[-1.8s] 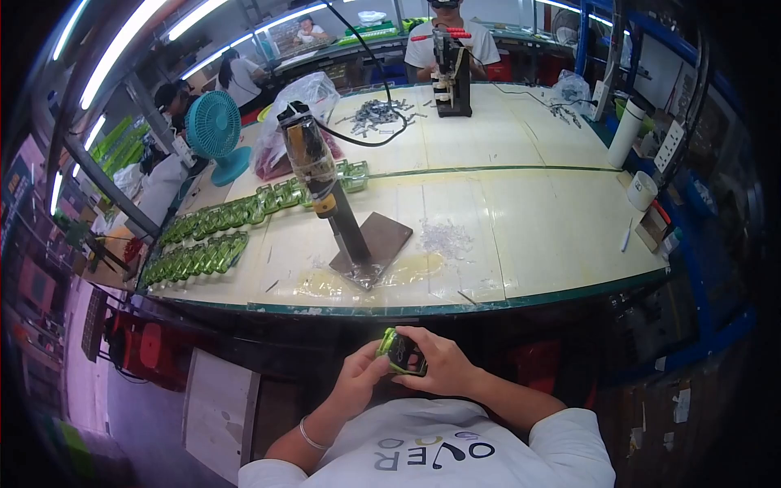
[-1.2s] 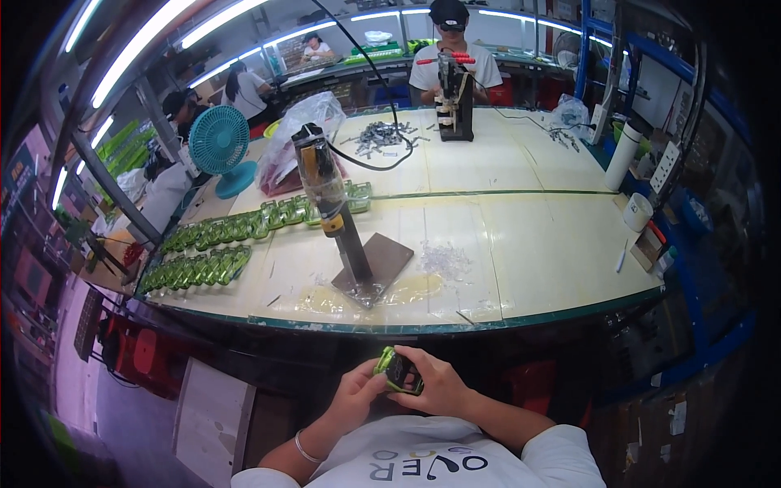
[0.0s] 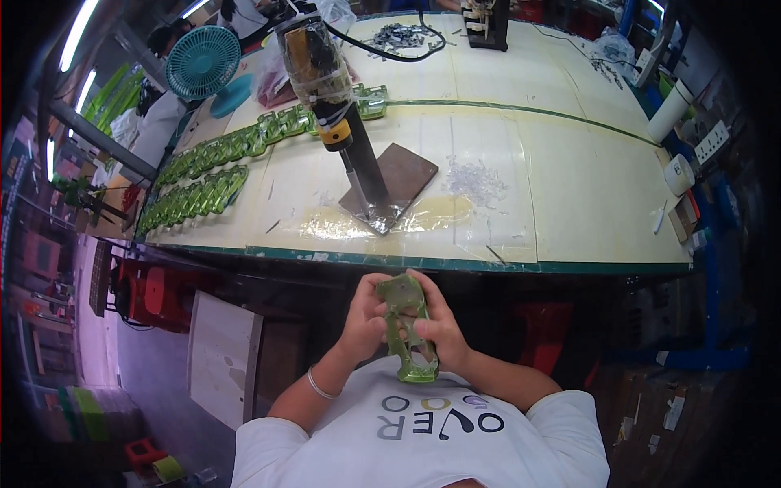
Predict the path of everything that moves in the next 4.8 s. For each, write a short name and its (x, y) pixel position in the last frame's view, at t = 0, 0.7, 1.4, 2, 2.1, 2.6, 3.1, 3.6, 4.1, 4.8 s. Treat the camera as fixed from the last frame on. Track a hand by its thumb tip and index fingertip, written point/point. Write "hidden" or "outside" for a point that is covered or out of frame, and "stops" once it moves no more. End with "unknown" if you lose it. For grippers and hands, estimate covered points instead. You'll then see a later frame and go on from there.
green toy car shell: (409, 327) (386, 255) (386, 256) (392, 256) (390, 254) (387, 260) (395, 248) (395, 245) (396, 253) (542, 132)
left hand: (380, 326)/(392, 280) (375, 278)/(370, 220) (375, 278)/(370, 217) (383, 277)/(378, 219) (383, 276)/(376, 218) (381, 286)/(368, 226) (381, 300)/(347, 228) (386, 319)/(348, 231) (385, 323)/(351, 240) (224, 191)/(203, 183)
right hand: (414, 327)/(405, 279) (401, 230)/(391, 211) (403, 231)/(391, 212) (414, 233)/(392, 216) (412, 229)/(388, 217) (413, 230)/(386, 220) (405, 212)/(370, 225) (405, 212)/(371, 227) (407, 220)/(374, 244) (549, 145)/(558, 124)

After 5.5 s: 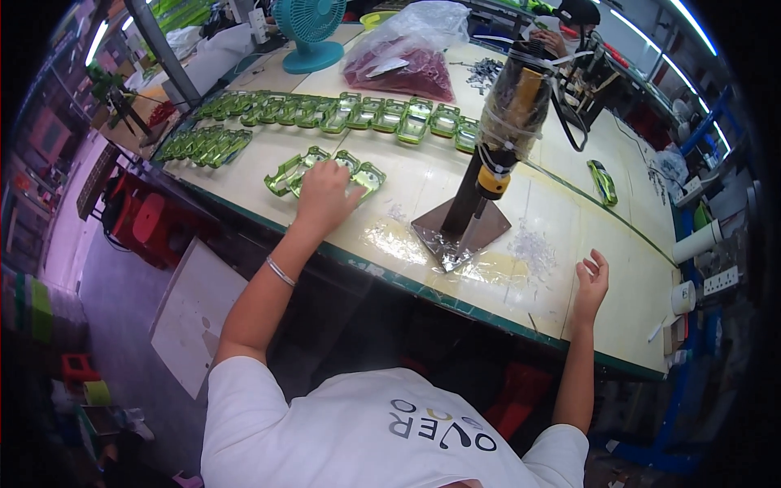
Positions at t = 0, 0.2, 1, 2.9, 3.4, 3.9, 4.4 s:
green toy car shell: (362, 183) (365, 179) (465, 338) (463, 344) (452, 335) (450, 346) (453, 346)
left hand: (356, 188)/(339, 171) (362, 197)/(351, 190) (377, 206)/(378, 201) (434, 354)/(453, 338) (436, 339)/(443, 316) (426, 322)/(440, 323) (430, 322)/(444, 323)
right hand: (580, 265)/(593, 251) (571, 287)/(582, 271) (457, 359)/(457, 317) (451, 368)/(476, 321) (443, 364)/(471, 318) (557, 270)/(557, 264) (575, 261)/(573, 251)

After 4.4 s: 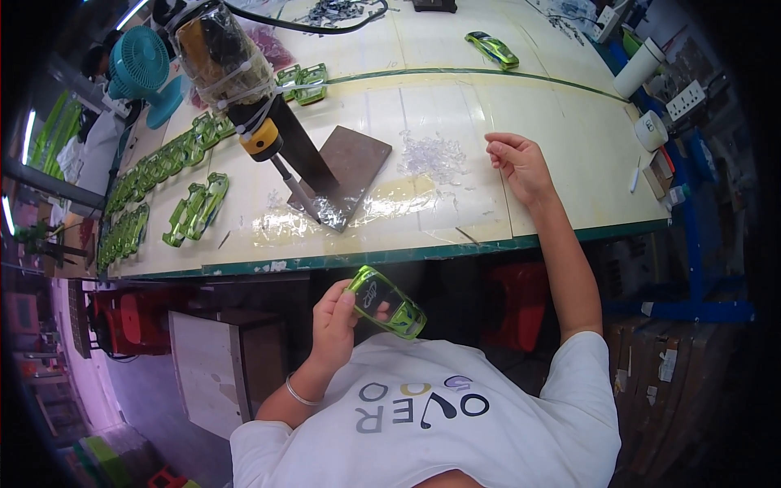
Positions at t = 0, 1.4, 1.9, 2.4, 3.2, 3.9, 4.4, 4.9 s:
green toy car shell: (387, 301) (398, 303) (397, 316) (392, 292) (367, 258) (373, 253) (379, 251) (383, 245)
left hand: (347, 290)/(368, 282) (383, 317)/(391, 299) (379, 319)/(389, 300) (382, 326)/(364, 279) (327, 294)/(327, 222) (329, 283)/(329, 213) (347, 281)/(325, 216) (364, 319)/(303, 235)
right hand: (492, 145)/(486, 135) (414, 295)/(412, 290) (409, 306)/(404, 288) (379, 333)/(370, 312) (368, 228)/(330, 230) (376, 220)/(328, 228) (385, 216)/(347, 214) (369, 206)/(339, 239)

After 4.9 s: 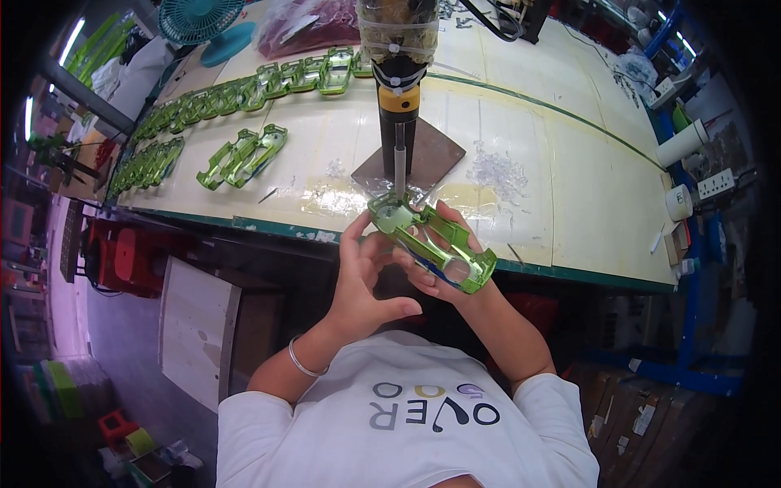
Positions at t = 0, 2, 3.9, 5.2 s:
green toy car shell: (432, 243) (535, 288) (564, 100) (564, 100)
green toy car shell: (259, 155) (259, 155) (259, 155) (455, 317)
left hand: (423, 309)/(369, 211) (528, 417)/(586, 370) (55, 261)/(47, 181) (329, 166)/(328, 161)
right hand: (442, 202)/(411, 225) (568, 272)/(529, 267) unknown

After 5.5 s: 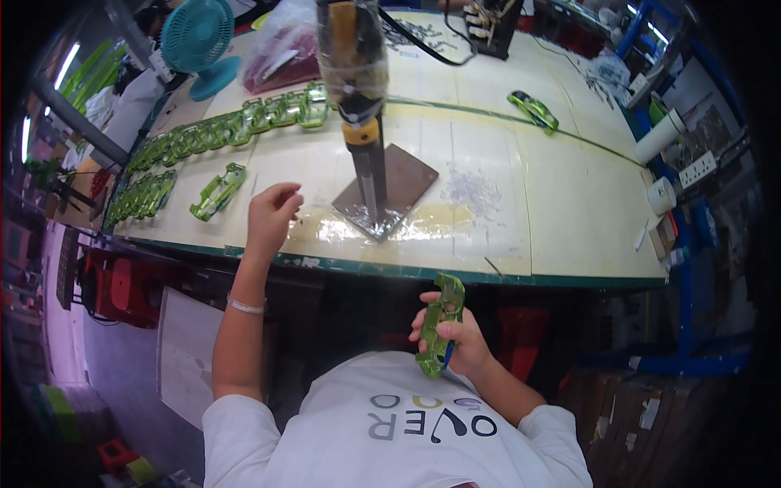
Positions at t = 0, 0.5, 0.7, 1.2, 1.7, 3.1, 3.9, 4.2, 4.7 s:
green toy car shell: (442, 323) (440, 339) (441, 343) (438, 312) (437, 329) (419, 324) (394, 334) (402, 334) (416, 345)
left hand: (303, 202)/(301, 198) (317, 247)/(315, 243) (315, 240)/(310, 243) (371, 327)/(383, 311) (401, 338)/(409, 319) (378, 304)/(395, 305) (374, 303)/(391, 303) (388, 314)/(402, 311) (405, 327)/(416, 320)
right hand: (442, 328)/(426, 297) (436, 339)/(424, 303) (430, 346)/(421, 306) (423, 334)/(439, 282) (424, 340)/(436, 291) (506, 211)/(507, 205) (521, 219)/(525, 222) (478, 271)/(479, 271) (452, 309)/(451, 308)

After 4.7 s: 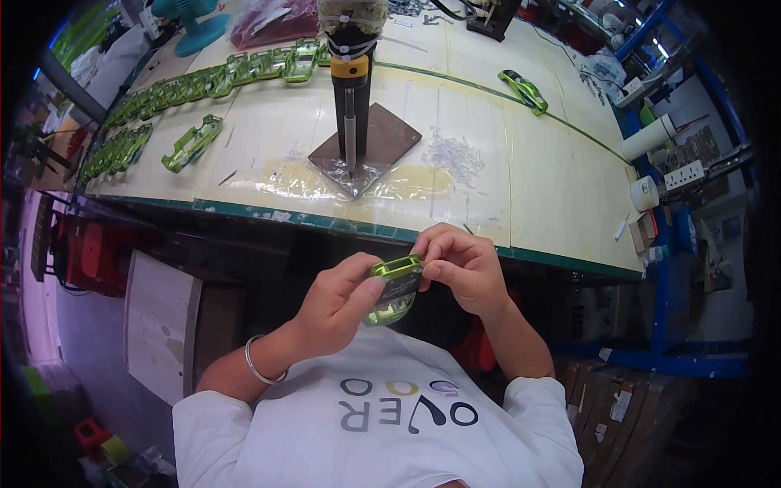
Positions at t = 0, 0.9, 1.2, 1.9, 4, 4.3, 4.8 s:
green toy car shell: (393, 289) (381, 269) (376, 289) (376, 231) (388, 215) stops
left hand: (377, 284)/(389, 278) (371, 283)/(375, 276) (382, 320)/(374, 243) (361, 252)/(355, 185) (380, 279)/(330, 181) (380, 289)/(330, 183) (382, 299)/(333, 185)
right hand: (428, 268)/(427, 267) (372, 304)/(392, 245) (367, 326)/(380, 272) (403, 197)/(356, 190) (398, 171)/(350, 191) stops

